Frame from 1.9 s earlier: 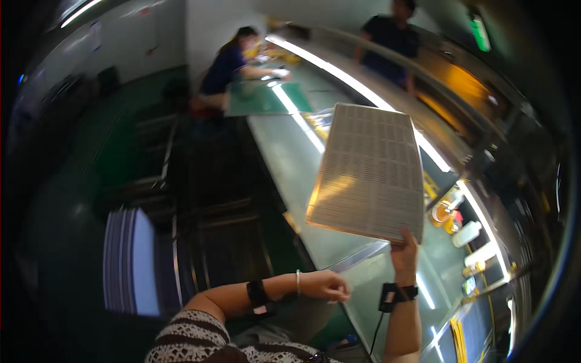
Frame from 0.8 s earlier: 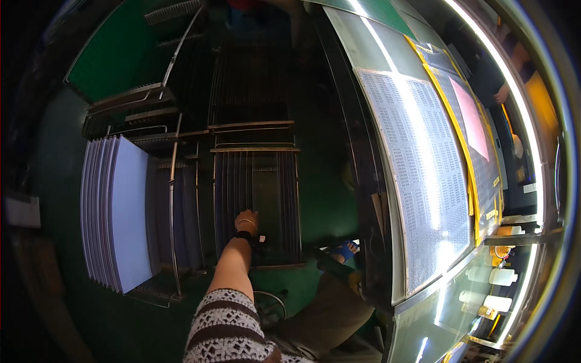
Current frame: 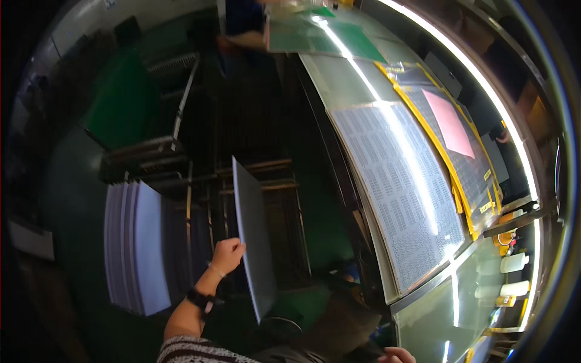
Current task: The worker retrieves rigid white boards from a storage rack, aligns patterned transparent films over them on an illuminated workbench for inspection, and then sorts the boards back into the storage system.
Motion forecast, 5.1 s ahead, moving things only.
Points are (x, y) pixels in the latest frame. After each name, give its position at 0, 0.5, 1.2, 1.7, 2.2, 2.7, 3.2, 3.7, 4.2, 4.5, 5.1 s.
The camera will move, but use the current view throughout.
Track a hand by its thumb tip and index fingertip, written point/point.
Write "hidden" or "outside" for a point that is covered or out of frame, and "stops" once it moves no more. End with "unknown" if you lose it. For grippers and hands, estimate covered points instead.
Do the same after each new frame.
white copper-edged board: (401, 186) (401, 186) (401, 186) (401, 186) (401, 186) (386, 203) (397, 205) (427, 187) (383, 206) (376, 204) (388, 199)
white copper-edged board: (254, 238) (246, 204) (442, 196) (425, 355) (423, 342) stops
clear film with fine gray pattern: (401, 186) (401, 186) (401, 186) (401, 186) (401, 186) (385, 203) (395, 203) hidden hidden hidden hidden
clear film with black block pattern: hidden hidden hidden hidden hidden hidden hidden (437, 194) (388, 212) (472, 222) (426, 329)
left hand: (243, 244)/(239, 252) (181, 311)/(189, 316) (371, 342)/(383, 332) outside (403, 265)/(411, 239) (349, 236)/(322, 220) (347, 233)/(350, 224) (359, 201)/(419, 209) (316, 227)/(358, 228) (342, 227)/(341, 225) (412, 244)/(410, 258)
right hand: (395, 358)/(388, 352) (343, 360)/(339, 336) (415, 352)/(425, 340) outside unknown

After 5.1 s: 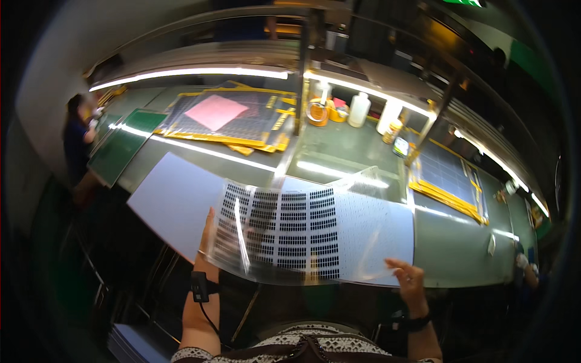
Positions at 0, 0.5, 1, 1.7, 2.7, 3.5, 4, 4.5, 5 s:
white copper-edged board: (345, 231) (345, 231) (345, 231) (345, 231) (345, 231) (345, 231) (345, 231) (341, 241) (363, 203)
clear film with black block pattern: (298, 231) (337, 237) (337, 237) (336, 238) (334, 238) (346, 245) (346, 245) (339, 240) hidden
left hand: (213, 210)/(236, 214) (258, 218)/(260, 217) (256, 217)/(258, 216) (265, 204)/(266, 208) (283, 187)/(283, 179) unknown
right hand: (395, 270)/(392, 262) (405, 288)/(405, 291) (404, 288)/(407, 291) (405, 286)/(409, 289) (408, 290)/(411, 290) (408, 232)/(414, 217) (405, 299)/(415, 275) (416, 279)/(412, 275) (457, 209)/(449, 208)

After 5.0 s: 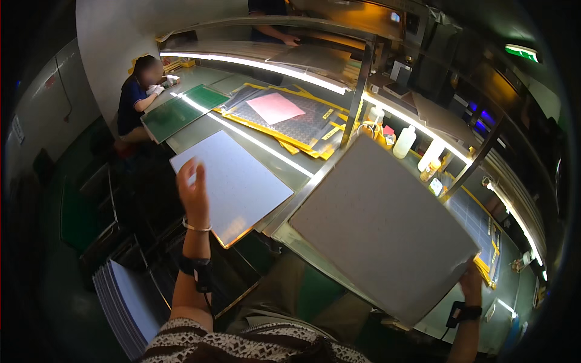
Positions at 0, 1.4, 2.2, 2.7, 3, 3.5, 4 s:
white copper-edged board: (234, 186) (229, 201) (228, 197) (236, 186) stops
white copper-edged board: (381, 231) (371, 265) stops
clear film with fine gray pattern: hidden (229, 200) (235, 127) (340, 249) (357, 263) stops
left hand: (196, 171)/(191, 168) (192, 225)/(211, 214) (210, 217)/(217, 215) (243, 181)/(270, 195) (295, 196)/(295, 199) (318, 187)/(317, 191) (316, 192)/(315, 195)
right hand: (467, 261)/(460, 258) (231, 266)/(229, 254) (319, 191)/(319, 185) (386, 317)/(388, 308) (388, 336)/(386, 336) (395, 335)/(396, 337) (394, 334)/(396, 338)

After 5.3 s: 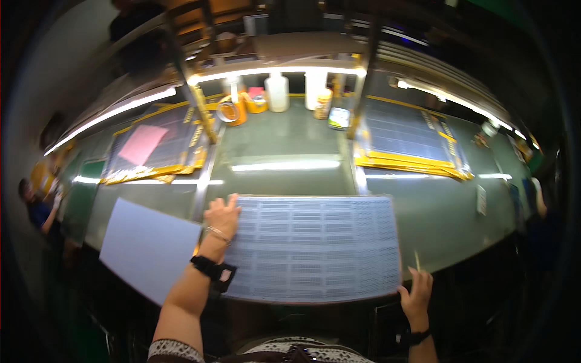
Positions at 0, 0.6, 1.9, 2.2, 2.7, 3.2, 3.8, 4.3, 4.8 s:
white copper-edged board: (150, 247) (150, 247) (150, 247) (150, 247) (161, 245) (136, 287) (159, 338) (183, 310) (184, 310)
white copper-edged board: (310, 249) (310, 249) (302, 186) outside hidden hidden hidden hidden hidden
clear film with fine gray pattern: (310, 249) (311, 249) (314, 174) outside hidden hidden hidden hidden hidden
white copper-edged board: hidden hidden hidden hidden hidden hidden (132, 227) (148, 234) (148, 234)
clear film with fine gray pattern: hidden hidden hidden hidden hidden hidden (132, 227) (148, 234) (148, 234)
left hand: (235, 211)/(233, 197) (240, 214)/(228, 196) (187, 255)/(200, 254) (104, 256)/(95, 245) (143, 286)/(153, 281) (129, 328)/(133, 323) (161, 350)/(170, 355) (187, 322)/(186, 320) (186, 319)/(184, 317)
right hand: (401, 286)/(408, 272) (383, 212)/(384, 195) (465, 229)/(463, 220) (350, 21)/(342, 21) (122, 60)/(123, 63) (159, 77)/(158, 69) (191, 193)/(173, 198) (222, 224)/(197, 220) (227, 229)/(201, 227)

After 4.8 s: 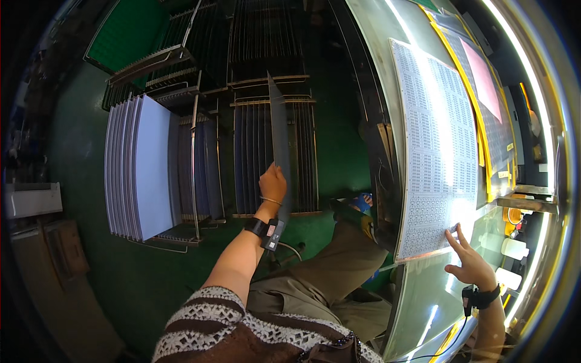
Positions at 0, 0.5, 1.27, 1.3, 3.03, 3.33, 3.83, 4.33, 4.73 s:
white copper-edged board: hidden hidden hidden hidden (230, 141) (183, 120) (453, 195) (453, 285) (433, 306)
left hand: (279, 167)/(278, 161) (285, 167)/(284, 161) (285, 167)/(282, 160) (285, 167)/(282, 160) (192, 141)/(192, 149) (80, 145)/(91, 131) (326, 208)/(314, 221) (402, 295)/(388, 300) (395, 319)/(384, 324)
right hand: (449, 272)/(449, 232) (447, 273)/(448, 233) (446, 274)/(448, 235) (446, 275)/(448, 235) (443, 249)/(444, 217) (450, 229)/(448, 224) (418, 332)/(447, 308) outside/(434, 355) outside/(418, 360)

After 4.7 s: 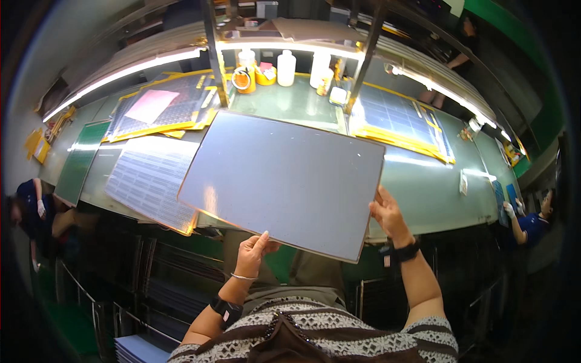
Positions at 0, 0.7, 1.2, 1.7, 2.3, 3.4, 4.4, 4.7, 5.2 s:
white copper-edged board: (150, 180) (150, 180) (159, 179) (160, 194) (165, 195) (155, 186) stops
clear film with fine gray pattern: (150, 180) (150, 180) (159, 179) (158, 194) (138, 184) (281, 205) (315, 190) stops
white copper-edged board: (286, 181) (299, 177) (301, 191) stops
left hand: (265, 233)/(274, 241) (305, 223)/(316, 209) (186, 225)/(192, 237) (177, 240)/(196, 236) (158, 226)/(169, 222) (197, 218)/(206, 222) (212, 192)/(215, 188) (221, 181)/(222, 181) (224, 159)/(223, 162)
right hand: (371, 203)/(369, 182) (346, 253)/(339, 252) (298, 263)/(290, 258) (206, 250)/(195, 238) (178, 203)/(174, 207) (378, 211)/(381, 207) (378, 234)/(385, 235) stops

